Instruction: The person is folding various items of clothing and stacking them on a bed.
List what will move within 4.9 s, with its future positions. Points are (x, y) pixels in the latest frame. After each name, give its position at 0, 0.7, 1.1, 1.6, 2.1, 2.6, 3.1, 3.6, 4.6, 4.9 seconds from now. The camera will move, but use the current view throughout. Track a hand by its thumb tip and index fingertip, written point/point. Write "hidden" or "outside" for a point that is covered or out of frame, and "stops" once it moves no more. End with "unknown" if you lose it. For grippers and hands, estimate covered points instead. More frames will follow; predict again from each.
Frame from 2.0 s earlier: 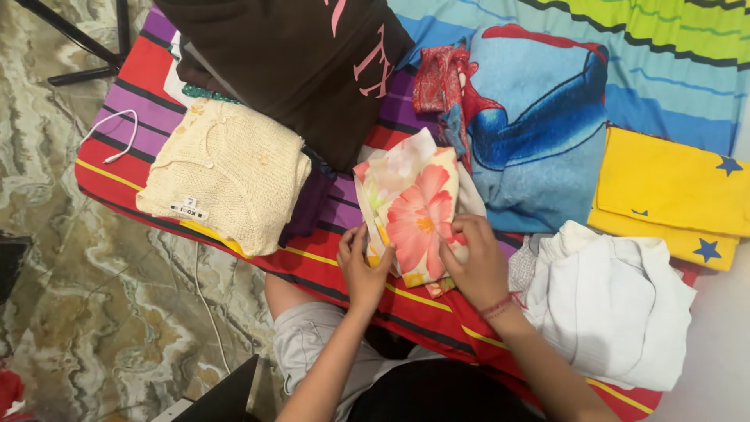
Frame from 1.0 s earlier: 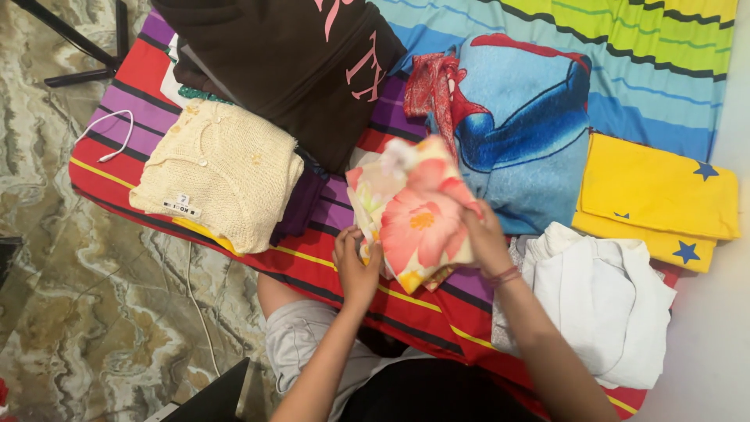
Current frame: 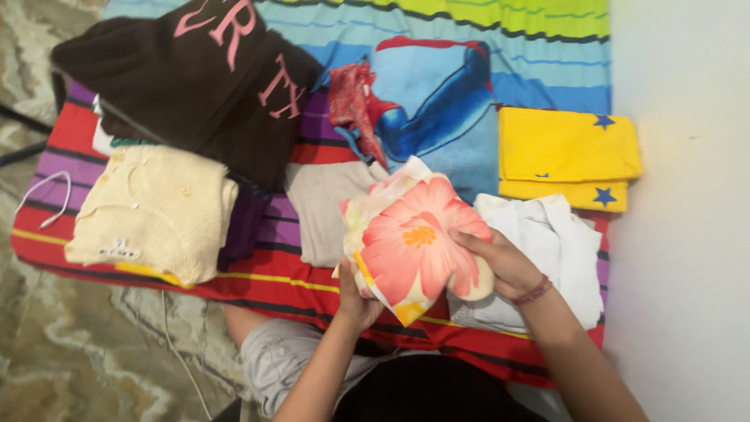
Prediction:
cream floral cloth with pink and yellow flowers: (417, 239) (510, 253) (513, 251) (520, 247) (511, 253) (518, 243) (512, 246) (519, 247) (522, 258) (483, 254)
left hand: (341, 262)/(378, 249) (473, 250)/(462, 247) (485, 245)/(460, 240) (478, 236)/(461, 235) (469, 236)/(460, 241) (469, 250)/(459, 248) (464, 246)/(456, 244) (481, 266)/(463, 226) (411, 256)/(415, 247) (400, 261)/(395, 247)
right hand: (448, 233)/(439, 224) (546, 270)/(551, 253) (546, 265)/(547, 241) (462, 288)/(500, 235) (537, 254)/(544, 253) (470, 277)/(503, 233) (548, 254)/(531, 242) (510, 273)/(528, 227) (652, 278)/(637, 250) (595, 252)/(583, 248)

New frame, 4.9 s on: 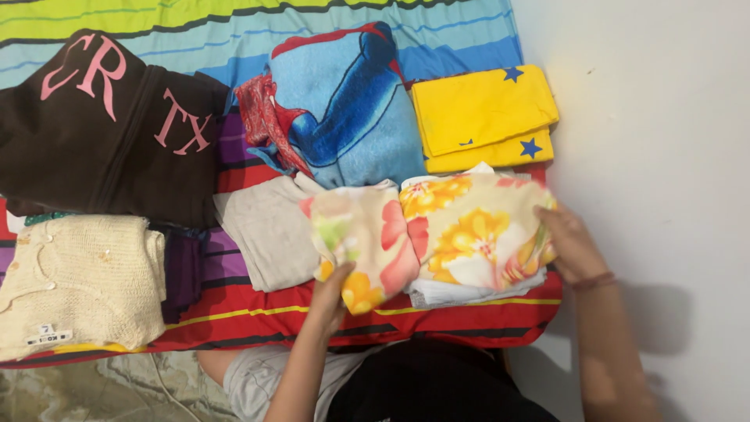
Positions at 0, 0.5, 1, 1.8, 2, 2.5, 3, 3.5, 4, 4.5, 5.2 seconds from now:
cream floral cloth with pink and yellow flowers: (431, 237) (447, 231) (438, 240) (432, 242) (430, 242) (427, 243) (415, 244) (434, 247) (439, 237) (447, 237) (453, 244)
left hand: (354, 264)/(349, 250) (336, 260)/(339, 252) (335, 262)/(341, 254) (339, 277)/(335, 271) (342, 281)/(340, 256) (326, 273)/(326, 237) (309, 277)/(316, 255) (348, 276)/(348, 251) (365, 276)/(340, 251) (377, 278)/(368, 264) (371, 274)/(366, 257)
right hand: (534, 209)/(524, 207) (549, 221)/(546, 170) (539, 224)/(539, 191) (334, 307)/(339, 250) (331, 263)/(340, 234) (385, 213)/(376, 211) (463, 188)/(454, 183) (468, 239)/(491, 192) (480, 218)/(496, 172) (485, 210)/(497, 182) (450, 188)/(444, 159)

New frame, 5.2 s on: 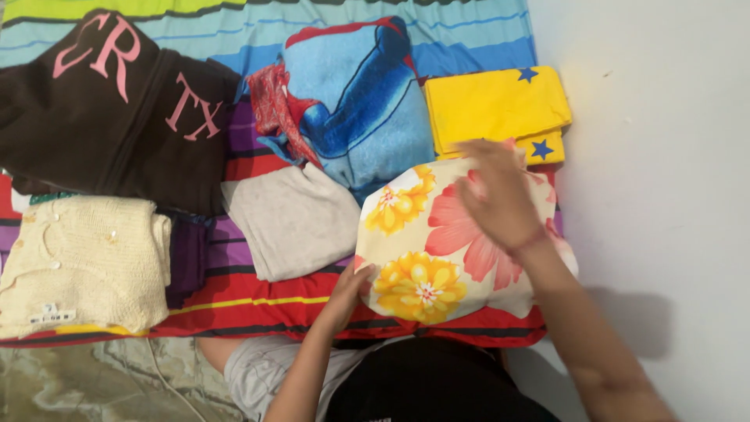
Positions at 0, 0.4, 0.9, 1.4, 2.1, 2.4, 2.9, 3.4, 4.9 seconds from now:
cream floral cloth with pink and yellow flowers: (457, 238) (453, 232) (457, 235) (455, 237) (424, 212) (341, 76) (389, 174) (398, 209) (438, 172)
left hand: (375, 265)/(369, 248) (354, 284)/(366, 260) (385, 311)/(374, 285) (365, 289)/(366, 285) (327, 233)/(331, 226) (266, 121)/(261, 98) (355, 255)/(362, 237) (366, 289)/(386, 282) (356, 172)/(352, 156)
right hand: (459, 180)/(454, 151) (365, 187)/(390, 177) (363, 202)/(391, 181) (364, 191)/(372, 188) (361, 108)/(363, 109) outside (508, 182)/(499, 167) (487, 207)/(473, 183) (540, 145)/(542, 130)

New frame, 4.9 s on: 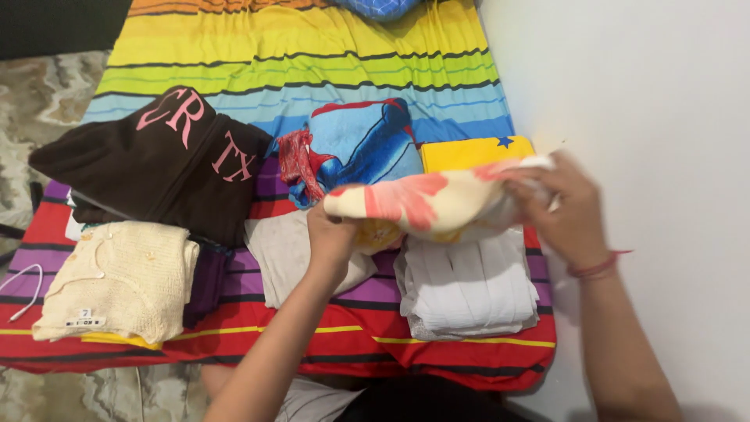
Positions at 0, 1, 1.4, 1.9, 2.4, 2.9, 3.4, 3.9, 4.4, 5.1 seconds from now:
cream floral cloth with pink and yellow flowers: (428, 205) (449, 224) (445, 219) (453, 260) (459, 265) (456, 269) (458, 265) (456, 248) stops
left hand: (364, 206)/(361, 194) (389, 167)/(386, 156) (378, 154)/(374, 148) (374, 277)/(387, 265) (409, 298)/(415, 256) (459, 274)/(464, 226) (460, 281)/(462, 234) (432, 265)/(447, 214) (415, 273)/(438, 255) (471, 315)/(478, 245)
right hand: (504, 184)/(504, 173) (503, 150)/(505, 117) (508, 119)/(503, 114) (540, 275)/(524, 267) (491, 237)/(488, 222) (529, 305)/(550, 292) (514, 300)/(526, 300) (514, 186)/(483, 184) (511, 254)/(491, 241) (525, 226)/(516, 206)

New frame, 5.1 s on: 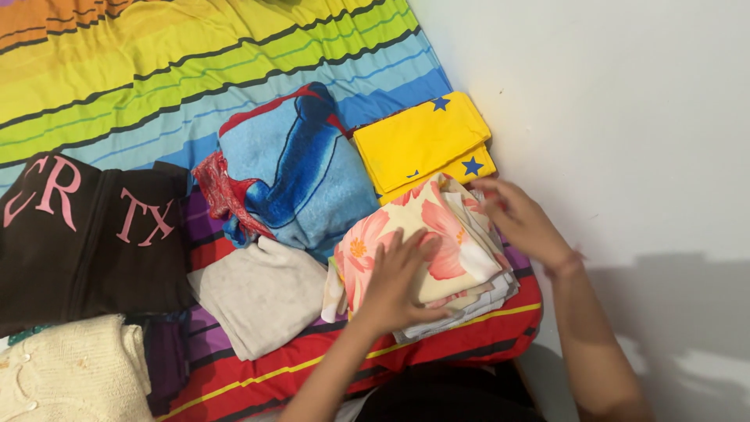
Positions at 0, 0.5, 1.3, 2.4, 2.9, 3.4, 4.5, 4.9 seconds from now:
cream floral cloth with pink and yellow flowers: (416, 249) (414, 252) (403, 252) (430, 259) (417, 259) (413, 255) (425, 267) (426, 274)
left hand: (450, 318)/(439, 239) (457, 303)/(444, 239) (405, 275)/(417, 242) (368, 258)/(401, 237) (330, 264)/(374, 238) (377, 263)/(396, 244) (395, 294)/(390, 266) (391, 296)/(382, 276)
right hand: (483, 204)/(469, 181) (453, 205)/(459, 190) (436, 213)/(430, 225) (454, 180)/(433, 170) (386, 299)/(371, 273) (417, 223)/(411, 177) (454, 262)/(448, 256) (461, 276)/(470, 260)

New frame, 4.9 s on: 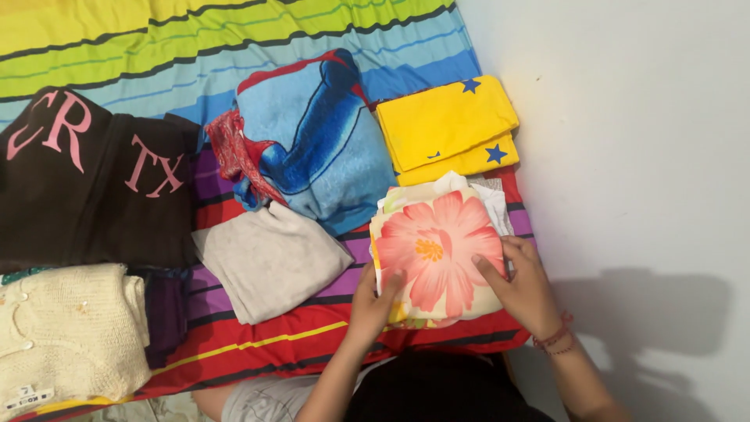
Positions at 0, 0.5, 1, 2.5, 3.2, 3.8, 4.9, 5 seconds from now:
cream floral cloth with pink and yellow flowers: (438, 256) (422, 258) (436, 257) (436, 228) (448, 107) (444, 125) stops
left hand: (401, 274)/(392, 254) (403, 273)/(394, 266) (417, 269)/(415, 267) (405, 253)/(382, 219) (416, 146)/(394, 107) (422, 176)/(416, 128) (425, 183)/(424, 147) (399, 202)/(396, 161)
right hand: (475, 261)/(484, 247) (447, 277)/(470, 278) (476, 259)/(492, 243) (467, 223)/(467, 197) (491, 99)/(489, 65) (482, 140)/(483, 94) (427, 131)/(431, 94) (423, 142)/(416, 120)

